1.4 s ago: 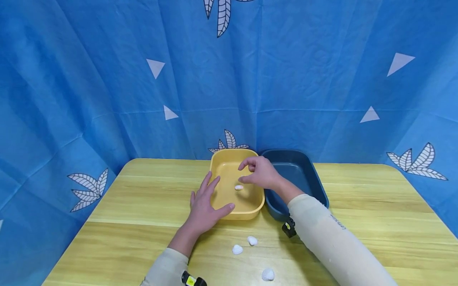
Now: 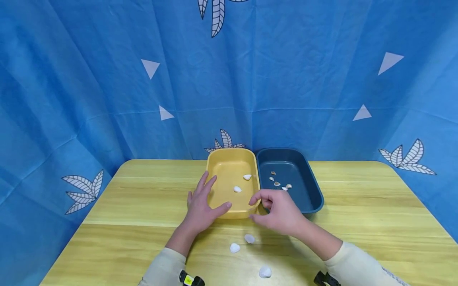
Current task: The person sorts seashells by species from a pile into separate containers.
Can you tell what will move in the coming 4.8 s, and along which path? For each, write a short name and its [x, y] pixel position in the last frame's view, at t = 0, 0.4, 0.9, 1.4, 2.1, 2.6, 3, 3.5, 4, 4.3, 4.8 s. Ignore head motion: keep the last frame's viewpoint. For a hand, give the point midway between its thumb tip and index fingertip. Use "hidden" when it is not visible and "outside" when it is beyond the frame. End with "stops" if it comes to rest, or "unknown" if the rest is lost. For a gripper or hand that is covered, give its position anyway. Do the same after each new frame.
white seashell: [249, 238] [249, 238] [249, 238] [250, 238] [250, 240] [250, 235] [249, 219] [247, 184] [243, 167] [238, 163] [235, 162]
right hand: [252, 211] [249, 231] [249, 241] [249, 241] [250, 242] [251, 236] [251, 220] [248, 186] [244, 167] [240, 164] [236, 163]

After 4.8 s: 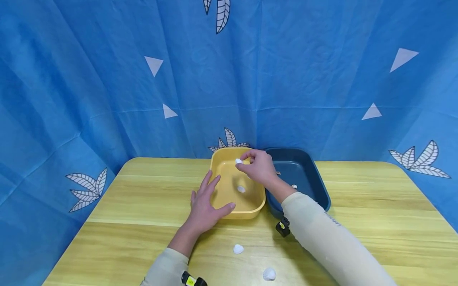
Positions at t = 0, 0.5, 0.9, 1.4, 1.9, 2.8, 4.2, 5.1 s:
white seashell: [239, 161] [238, 164] [236, 175] stops
right hand: [241, 162] [239, 165] [240, 165] [243, 174] [246, 196] [240, 239] [240, 250] [240, 253]

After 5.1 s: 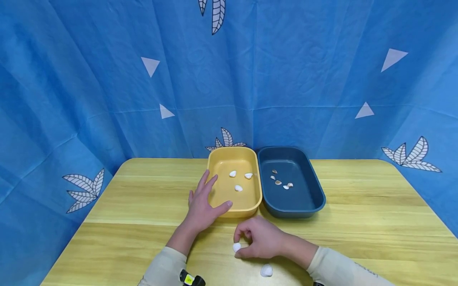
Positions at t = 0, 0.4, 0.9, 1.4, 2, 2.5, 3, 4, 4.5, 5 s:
white seashell: [237, 247] [238, 249] [239, 250] [241, 243] [241, 197] [236, 169] [230, 161] [222, 184] stops
right hand: [237, 249] [239, 249] [240, 249] [242, 243] [242, 199] [237, 170] [232, 162] [227, 166] [228, 166] [237, 179]

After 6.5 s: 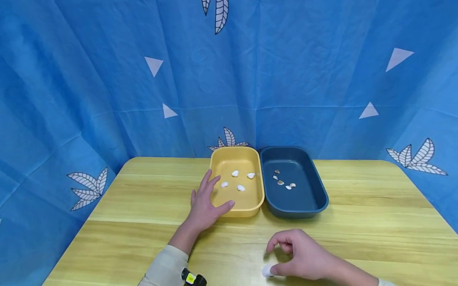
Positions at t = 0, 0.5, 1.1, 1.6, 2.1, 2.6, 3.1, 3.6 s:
white seashell: [268, 271] [268, 271] [267, 273] [265, 258] [257, 222] [246, 185] [241, 167] [239, 166]
right hand: [270, 261] [270, 269] [271, 271] [267, 258] [261, 222] [249, 188] [244, 169] [242, 167]

